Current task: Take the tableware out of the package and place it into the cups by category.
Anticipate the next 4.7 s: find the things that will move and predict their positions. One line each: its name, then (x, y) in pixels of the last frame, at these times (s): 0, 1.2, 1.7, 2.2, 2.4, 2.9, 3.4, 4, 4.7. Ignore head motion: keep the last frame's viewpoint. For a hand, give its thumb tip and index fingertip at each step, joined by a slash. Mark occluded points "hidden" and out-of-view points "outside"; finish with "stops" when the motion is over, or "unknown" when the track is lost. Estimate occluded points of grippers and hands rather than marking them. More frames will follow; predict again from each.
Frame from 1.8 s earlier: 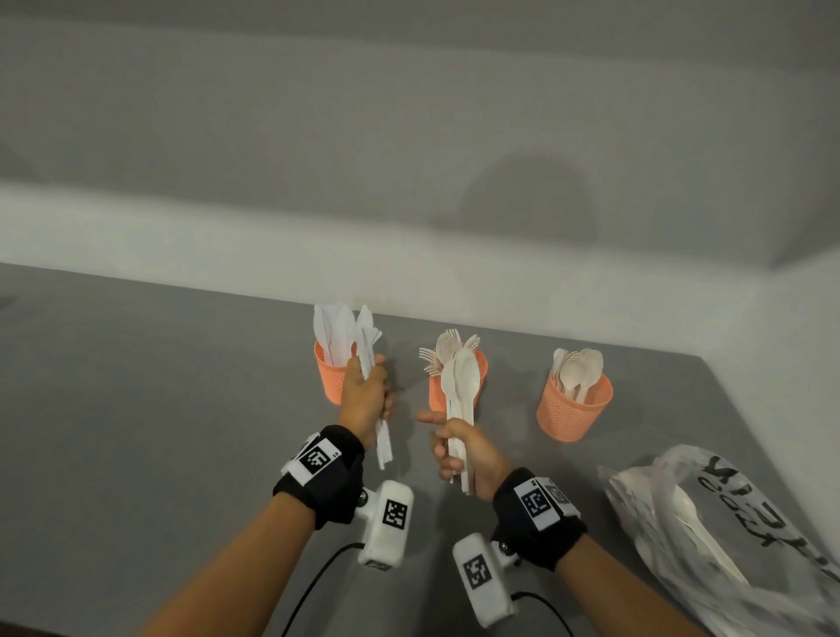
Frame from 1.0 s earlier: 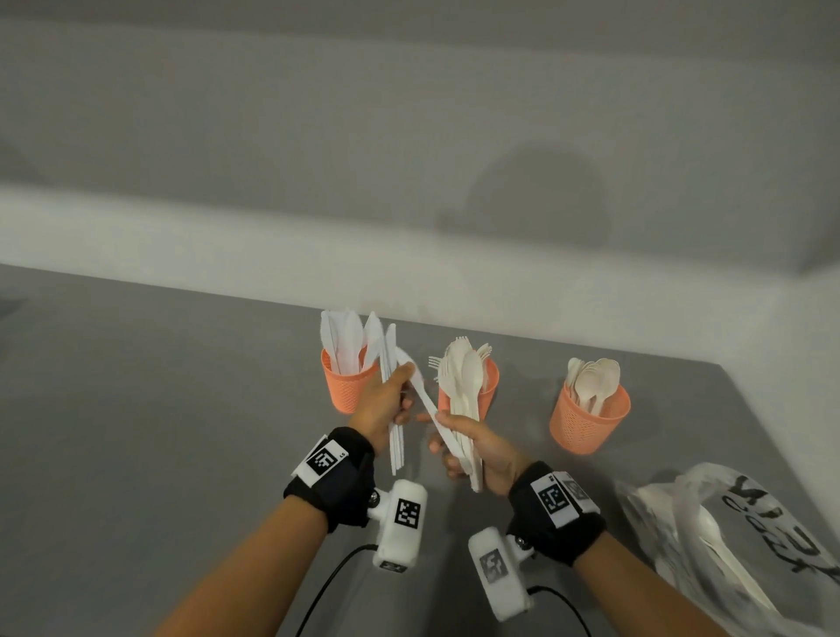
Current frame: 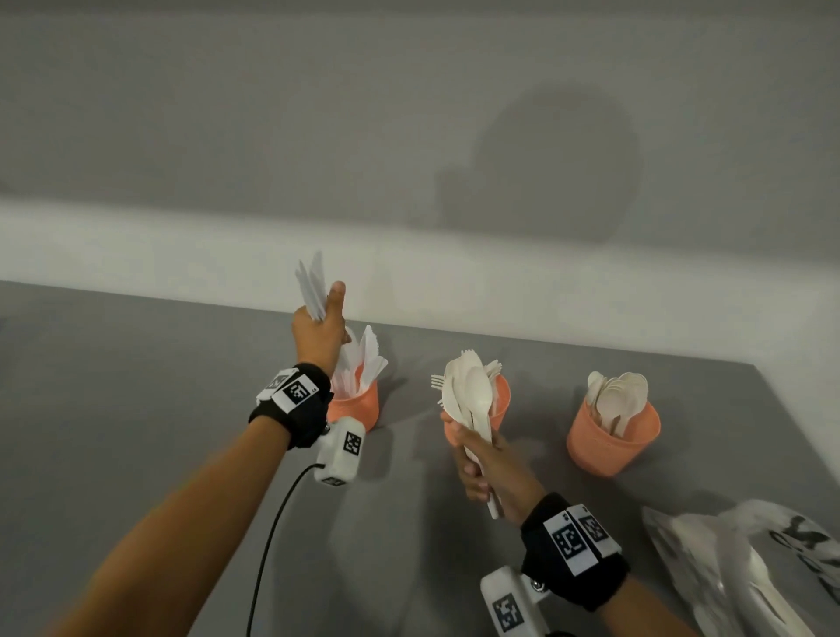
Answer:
bunch of white plastic cutlery: (475, 423) (482, 419) (511, 430) (482, 440) (475, 422) (513, 435) (507, 439) (583, 464) (582, 452)
bunch of white plastic forks: hidden hidden (457, 426) (449, 475) (446, 466) (438, 447) (453, 442) (448, 332) (454, 349)
left hand: (340, 283)/(343, 322) (406, 345)/(403, 328) (446, 399)/(472, 414) (510, 428)/(511, 423) (492, 406)/(468, 389) (480, 400)/(476, 420) (478, 407)/(486, 414) (453, 307)/(467, 311) (459, 331)/(461, 318)
right hand: (449, 424)/(442, 432) (464, 414)/(458, 435) (485, 427)/(471, 438) (450, 480)/(481, 499) (462, 465)/(453, 450) (501, 415)/(469, 428) (481, 421)/(463, 454) (557, 466)/(544, 462) (559, 461)/(545, 454)

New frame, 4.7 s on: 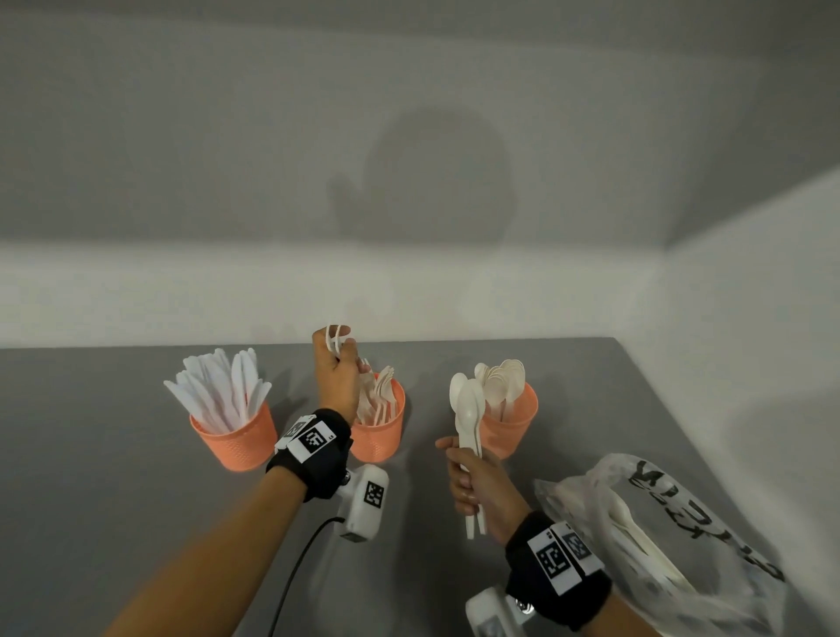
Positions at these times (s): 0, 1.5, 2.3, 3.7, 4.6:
bunch of white plastic cutlery: (469, 440) (447, 433) (452, 442) (445, 472) (522, 378)
left hand: (345, 342)/(345, 329) (399, 369)/(404, 358) (400, 393)/(407, 388) (447, 454)/(446, 444) (536, 351)/(532, 337)
right hand: (450, 452)/(437, 449) (431, 421)/(401, 435) (435, 435)/(407, 451) (434, 498)/(449, 492) (656, 547)/(653, 523)

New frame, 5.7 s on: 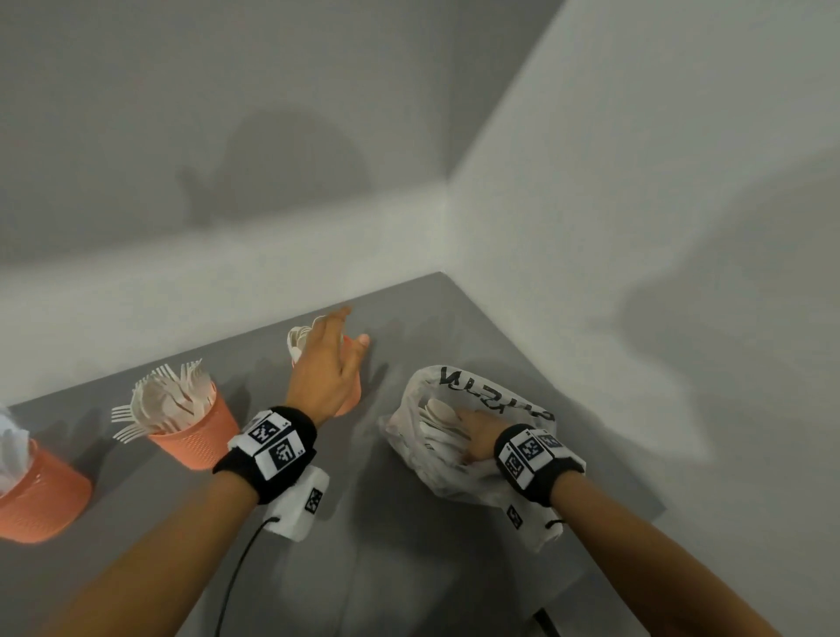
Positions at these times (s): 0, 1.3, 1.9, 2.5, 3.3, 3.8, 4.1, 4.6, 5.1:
clear plastic bag with black lettering: (462, 431) (462, 439) (464, 447) (485, 417) stops
bunch of white plastic cutlery: hidden (450, 413) (453, 389) (303, 385) (99, 524) (126, 490) (136, 482) (151, 472) (157, 454)
bunch of white plastic knives: hidden hidden hidden hidden hidden hidden (83, 500) (96, 495) (28, 472)
left hand: (364, 335)/(348, 306) (409, 407)/(406, 391) (413, 395)/(408, 392) (267, 417)/(325, 419) (117, 460)/(142, 487) (80, 452)/(77, 464) (64, 446)/(89, 456) (72, 444)/(100, 448) (66, 410)/(65, 436)
right hand: (456, 463)/(455, 416) (453, 444)/(464, 410) (447, 403)/(440, 398) (270, 390)/(275, 379) (64, 568)/(52, 584) (85, 508)/(87, 510) (97, 496)/(94, 510) (115, 477)/(101, 509) (132, 462)/(114, 484)

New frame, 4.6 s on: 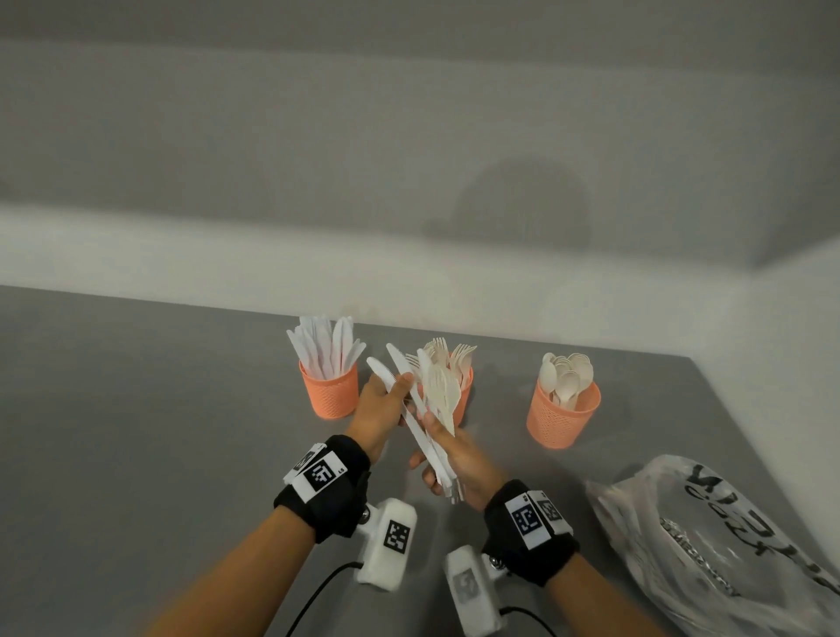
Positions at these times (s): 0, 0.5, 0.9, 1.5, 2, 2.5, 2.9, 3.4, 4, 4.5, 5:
bunch of white plastic cutlery: (444, 418) (445, 406) (445, 409) (435, 409) (439, 406) (445, 400) (445, 399) (452, 399) (466, 399) (473, 402) (475, 384)
bunch of white plastic knives: (408, 414) (381, 376) (386, 363) (368, 358) (286, 287) (328, 336) hidden hidden hidden hidden hidden
bunch of white plastic forks: hidden hidden hidden hidden hidden hidden hidden hidden (407, 400) (421, 392) (439, 408)
left hand: (408, 371)/(420, 383) (413, 347)/(406, 364) (410, 335)/(412, 348) (379, 325)/(394, 342) (306, 255)/(297, 292) (342, 317)/(336, 313) (347, 322)/(346, 320) (447, 370)/(437, 374) (422, 369)/(423, 385) (417, 363)/(433, 377) (469, 377)/(461, 388)
right hand: (425, 408)/(406, 425) (431, 403)/(412, 411) (432, 403)/(411, 417) (423, 409)/(404, 423) (427, 404)/(425, 429) (440, 388)/(433, 415) (436, 387)/(431, 413) (452, 377)/(428, 396) (463, 390)/(446, 402) (461, 400)/(447, 408) (481, 388)/(476, 394)

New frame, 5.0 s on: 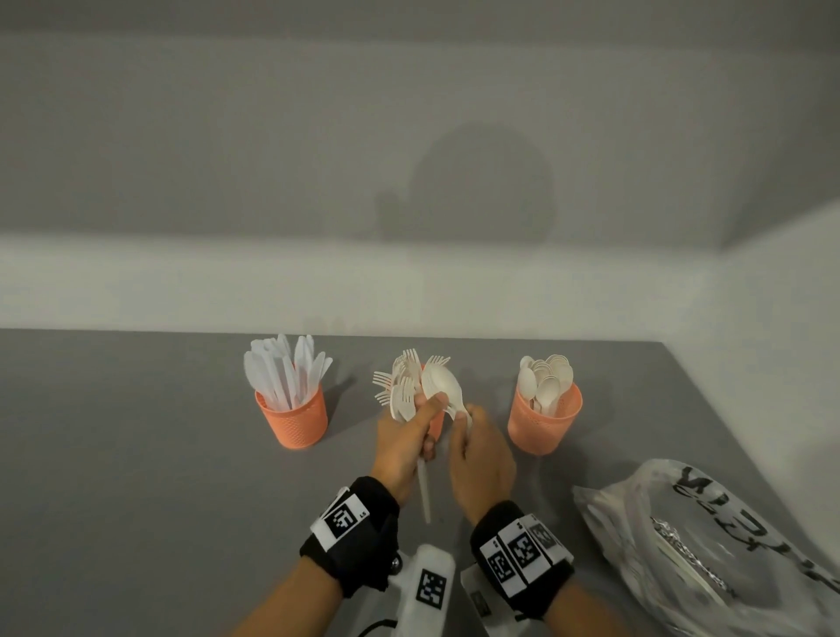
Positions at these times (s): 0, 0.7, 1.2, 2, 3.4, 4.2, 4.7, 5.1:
clear plastic bag with black lettering: (702, 545) (702, 545) (702, 545) (702, 545) (702, 545) (724, 583) (711, 572) (708, 563)
bunch of white plastic cutlery: (451, 405) (465, 430) (477, 447) (587, 377) hidden hidden hidden hidden
bunch of white plastic forks: (413, 436) (405, 428) (437, 432) (417, 350) hidden hidden hidden hidden
left hand: (444, 399)/(436, 412) (421, 385)/(422, 413) (480, 413)/(470, 414) (424, 313)/(434, 333) (531, 376)/(526, 334) (641, 538)/(652, 509) (637, 520)/(644, 494) (640, 515)/(638, 491)
right hand: (459, 410)/(453, 414) (470, 420)/(457, 444) (464, 415)/(447, 423) (593, 362)/(584, 362) (612, 414)/(601, 410) (661, 571)/(670, 529) (660, 557)/(666, 545) (658, 553)/(656, 533)

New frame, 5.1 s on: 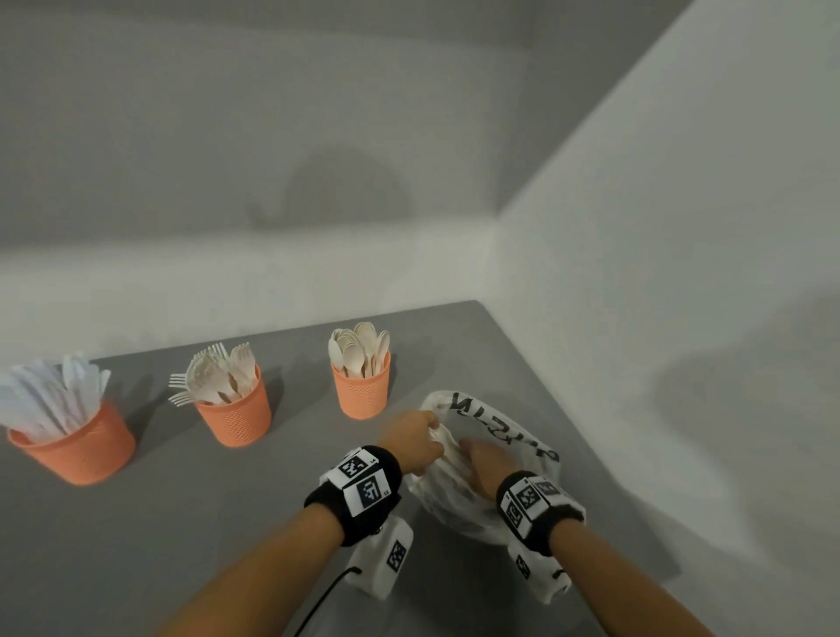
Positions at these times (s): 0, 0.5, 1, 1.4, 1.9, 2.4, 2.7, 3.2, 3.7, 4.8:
clear plastic bag with black lettering: (483, 462) (477, 457) (480, 462) (478, 473) (455, 458) stops
large bunch of white plastic cutlery: hidden (450, 438) (456, 431) (464, 419) (470, 358) (316, 372) (269, 385) (246, 375) (190, 430) (207, 411)
left hand: (433, 441)/(437, 423) (422, 434)/(421, 428) (432, 442)/(428, 433) (420, 432)/(431, 421) (373, 388)/(390, 393) (273, 426)/(322, 442) (250, 420)/(268, 425) (229, 419)/(259, 428) (212, 406)/(212, 396) (175, 370)/(171, 377)
right hand: (459, 469)/(462, 454) (461, 458)/(462, 444) (456, 450)/(456, 431) (457, 442)/(456, 415) (434, 350)/(455, 339) (275, 371)/(309, 347) (228, 382)/(261, 354) (218, 388)/(229, 366) (166, 469)/(173, 412) (181, 447)/(201, 397)

